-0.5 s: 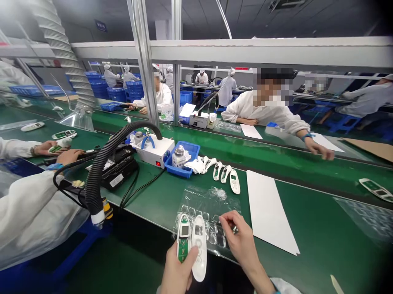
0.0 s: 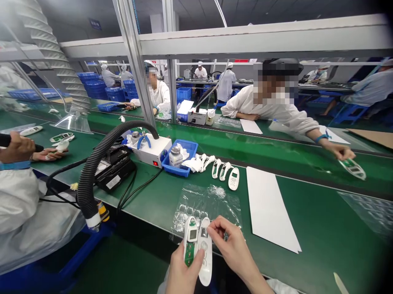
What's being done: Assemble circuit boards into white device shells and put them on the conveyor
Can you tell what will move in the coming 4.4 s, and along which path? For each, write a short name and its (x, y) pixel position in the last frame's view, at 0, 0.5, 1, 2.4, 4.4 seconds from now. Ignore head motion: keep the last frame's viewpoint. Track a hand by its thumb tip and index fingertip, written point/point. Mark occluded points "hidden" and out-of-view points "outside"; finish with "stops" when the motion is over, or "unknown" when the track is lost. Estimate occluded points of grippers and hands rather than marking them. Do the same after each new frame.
white shell with green circuit board: (191, 240) (170, 247) (147, 255) (123, 271) (254, 240)
white front cover with buttons: (206, 251) (205, 254) (165, 247) (151, 263) (259, 243)
small clear display lens: (204, 232) (204, 234) (164, 230) (148, 246) hidden
right hand: (209, 226)/(212, 236) (205, 235)/(211, 235) (159, 246)/(158, 253) (155, 249)/(143, 267) (261, 186)/(257, 186)

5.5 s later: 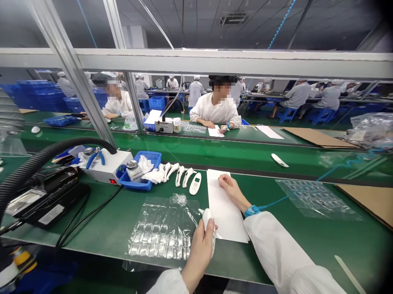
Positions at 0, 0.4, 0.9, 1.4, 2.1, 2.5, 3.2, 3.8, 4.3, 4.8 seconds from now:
white shell with green circuit board: (206, 229) (190, 243) (189, 253) (187, 254) (186, 243) (206, 153) (109, 163) stops
white front cover with buttons: (211, 230) (198, 239) (195, 249) (195, 250) (194, 245) (208, 158) (192, 149) stops
white front cover with buttons: (195, 184) (195, 184) (195, 184) (195, 184) (195, 184) (195, 184) (195, 184) (195, 184) (197, 187) (193, 195)
white shell with green circuit board: (187, 176) (187, 176) (187, 176) (187, 176) (187, 176) (187, 176) (186, 181) (169, 199) (145, 221) (142, 238)
left hand: (213, 219)/(215, 221) (189, 219)/(205, 231) (188, 226)/(204, 240) (188, 227)/(203, 243) (198, 235)/(204, 244) (186, 181)/(187, 180) (188, 185)/(183, 172) (169, 201)/(166, 204) (147, 222)/(149, 223) (144, 239)/(147, 242)
right hand: (218, 180)/(219, 184) (206, 236)/(208, 247) (201, 227)/(199, 238) (199, 227)/(199, 237) (196, 234)/(189, 230) (213, 155)/(212, 155) (188, 173)/(188, 168) (171, 203)/(171, 209) (190, 176)/(190, 175) (186, 183)/(184, 182)

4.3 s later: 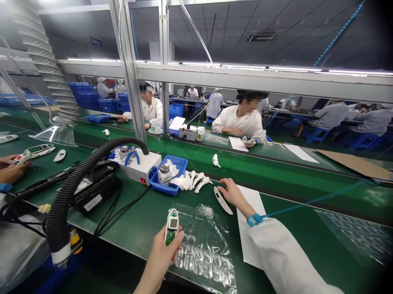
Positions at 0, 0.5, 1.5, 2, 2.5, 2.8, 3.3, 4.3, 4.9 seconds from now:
white front cover with buttons: (223, 201) (220, 209) (173, 266) (178, 272) (182, 273) (182, 278) (128, 280) outside outside
white shell with green circuit board: (172, 226) (166, 245) (155, 266) (161, 274) (165, 274) (163, 278) outside outside outside
small clear display lens: hidden hidden (191, 241) (186, 249) (183, 253) (184, 255) (132, 257) outside (102, 291)
left hand: (184, 229)/(181, 230) (182, 247)/(181, 250) (174, 266)/(169, 278) (177, 274)/(174, 274) (182, 274)/(179, 270) (180, 278)/(179, 273) (109, 287)/(124, 282) outside outside/(88, 293)
right hand: (218, 188)/(217, 187) (215, 195)/(213, 193) (196, 233)/(196, 240) (190, 244)/(193, 257) (188, 247)/(192, 258) (184, 256)/(192, 258) (124, 274)/(123, 287) (61, 285)/outside outside

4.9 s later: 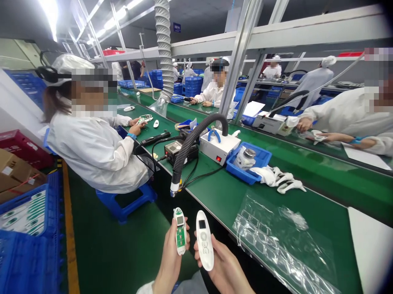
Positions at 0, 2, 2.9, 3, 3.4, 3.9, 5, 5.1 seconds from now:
white front cover with buttons: (204, 240) outside outside outside (375, 282) outside outside outside
white shell with green circuit board: (179, 231) outside (375, 293) (374, 291) (369, 280) outside outside outside
left hand: (176, 218)/(187, 219) outside unknown
right hand: (210, 234)/(197, 238) outside (389, 231)/(389, 234) outside outside outside outside/(392, 287) outside

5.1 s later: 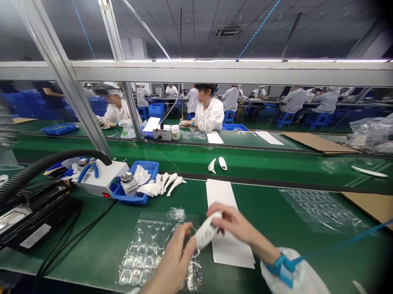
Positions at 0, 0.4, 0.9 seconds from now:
white front cover with buttons: (208, 230) (243, 160) (237, 158)
white shell with green circuit board: (207, 234) (242, 162) (238, 158)
white shell with green circuit board: (212, 166) (212, 166) (200, 162)
white front cover with buttons: (222, 163) (222, 163) (210, 157)
left hand: (192, 237)/(194, 228) (195, 179)/(194, 179) (202, 167)/(202, 163)
right hand: (212, 219)/(209, 217) (236, 165)/(237, 163) (215, 165)/(217, 164)

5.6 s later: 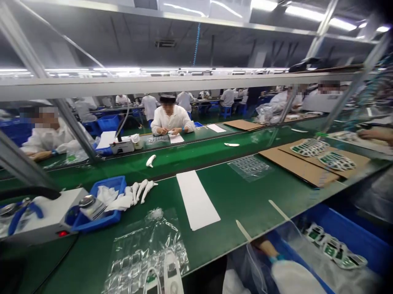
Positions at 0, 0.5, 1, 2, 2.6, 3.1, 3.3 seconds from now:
small clear display lens: hidden hidden (157, 248) (120, 286) (120, 292) outside outside

